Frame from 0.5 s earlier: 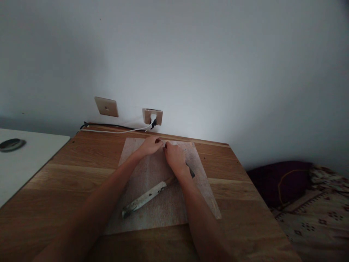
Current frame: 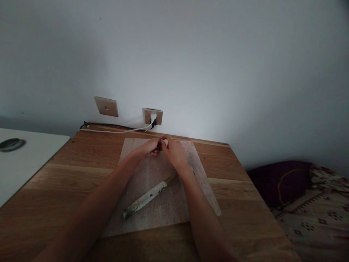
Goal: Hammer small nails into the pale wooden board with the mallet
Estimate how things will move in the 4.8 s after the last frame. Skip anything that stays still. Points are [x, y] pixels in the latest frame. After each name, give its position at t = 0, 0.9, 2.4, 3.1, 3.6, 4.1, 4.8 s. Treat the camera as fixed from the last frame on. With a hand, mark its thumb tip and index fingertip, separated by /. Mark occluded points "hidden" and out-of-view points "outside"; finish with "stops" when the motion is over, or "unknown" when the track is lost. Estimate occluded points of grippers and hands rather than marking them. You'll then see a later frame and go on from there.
left hand: [167, 136]/[161, 145] [168, 135]/[163, 147] [159, 159]/[164, 160] [159, 157]/[166, 159] [158, 154]/[166, 155] unknown
right hand: [163, 142]/[162, 140] [164, 141]/[160, 141] [168, 137]/[169, 130] [169, 137]/[170, 130] [170, 136]/[172, 130] [171, 136]/[173, 130] [187, 149]/[187, 142]

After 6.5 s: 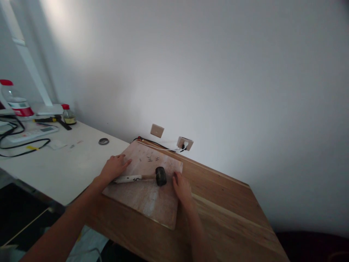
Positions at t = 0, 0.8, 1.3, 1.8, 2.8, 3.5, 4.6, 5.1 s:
pale wooden board: [147, 180] [186, 199] [191, 200] stops
black mallet with white handle: [139, 178] [139, 178] [139, 178] [186, 226] [194, 235] [184, 198] [174, 194] [173, 192]
left hand: [130, 160]/[125, 158] [165, 183]/[165, 176] [180, 179]/[185, 177] [176, 178]/[177, 181] [172, 169]/[173, 171] [172, 169]/[174, 167] [170, 169]/[173, 164] [171, 170]/[173, 162]
right hand: [175, 178]/[173, 173] [226, 208]/[222, 205] [194, 209]/[192, 201] [198, 211]/[199, 209] [195, 211]/[193, 209] [187, 181]/[184, 186] [177, 177]/[174, 179] [177, 175]/[175, 176]

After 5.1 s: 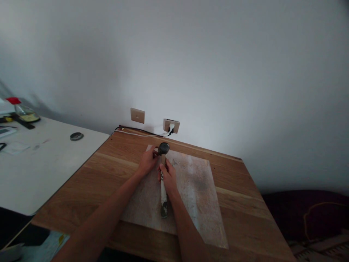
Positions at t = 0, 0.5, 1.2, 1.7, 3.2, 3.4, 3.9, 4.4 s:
black mallet with white handle: [163, 178] [175, 177] [174, 178] [172, 178] [183, 178] stops
left hand: [157, 157]/[159, 148] [165, 165]/[167, 159] [163, 169]/[167, 170] [163, 157]/[167, 156] [174, 165]/[176, 167] [173, 162]/[173, 164] [168, 159]/[169, 159] [168, 159]/[167, 158]
right hand: [160, 163]/[159, 164] [177, 161]/[175, 166] [175, 161]/[173, 166] [173, 161]/[171, 166] [189, 162]/[185, 167] [188, 162]/[184, 166] stops

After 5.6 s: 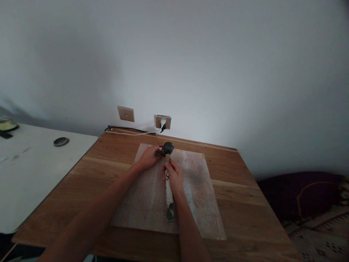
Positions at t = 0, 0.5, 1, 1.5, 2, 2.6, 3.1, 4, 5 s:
black mallet with white handle: [168, 179] [185, 173] [180, 175] [180, 174] [177, 175] [169, 178] [168, 179] [187, 174] [187, 181]
left hand: [161, 156]/[164, 149] [169, 166]/[172, 164] [167, 163]/[169, 164] [166, 156]/[168, 156] [167, 157]/[169, 156] [166, 156]/[169, 149] [167, 157]/[169, 146] [175, 164]/[179, 161] [173, 158]/[176, 157]
right hand: [166, 162]/[164, 165] [192, 160]/[188, 164] [187, 158]/[182, 164] [185, 160]/[181, 164] [182, 158]/[178, 164] [170, 161]/[168, 164] [169, 163]/[167, 166] [193, 162]/[190, 165] [185, 163]/[184, 169]

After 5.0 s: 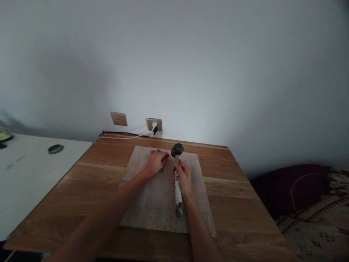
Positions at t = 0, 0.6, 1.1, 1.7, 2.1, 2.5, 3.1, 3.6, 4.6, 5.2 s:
black mallet with white handle: [177, 179] [174, 181] [180, 178] [183, 177] [182, 177] [181, 178] [177, 181] [180, 179] [182, 178] [188, 176]
left hand: [166, 159]/[168, 158] [165, 159]/[167, 150] [161, 171]/[165, 172] [170, 158]/[173, 157] [171, 158]/[173, 158] [171, 159]/[173, 155] [155, 161]/[155, 158] [149, 173]/[150, 171] [162, 171]/[165, 172] [178, 173]/[178, 176]
right hand: [175, 162]/[174, 168] [171, 165]/[169, 168] [180, 161]/[178, 167] [184, 160]/[181, 165] [182, 161]/[180, 165] [181, 162]/[179, 166] [174, 164]/[173, 169] [179, 163]/[177, 168] [185, 161]/[181, 167] [194, 161]/[188, 166]

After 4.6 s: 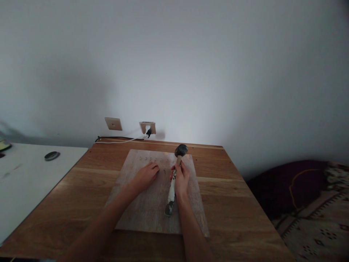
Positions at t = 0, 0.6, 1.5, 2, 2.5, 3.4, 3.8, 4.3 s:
black mallet with white handle: [174, 178] [180, 176] [181, 176] [178, 177] [178, 178] [171, 182] [171, 183] [174, 181]
left hand: [156, 173]/[159, 174] [172, 174]/[172, 177] [171, 161]/[173, 160] [172, 162]/[175, 161] [172, 161]/[174, 160] [171, 161]/[173, 154] [170, 161]/[172, 152] [165, 179]/[167, 172]
right hand: [177, 162]/[174, 168] [184, 161]/[180, 166] [187, 163]/[184, 165] [185, 161]/[180, 167] [183, 161]/[180, 166] [173, 165]/[170, 167] [172, 165]/[170, 170] [176, 163]/[174, 170]

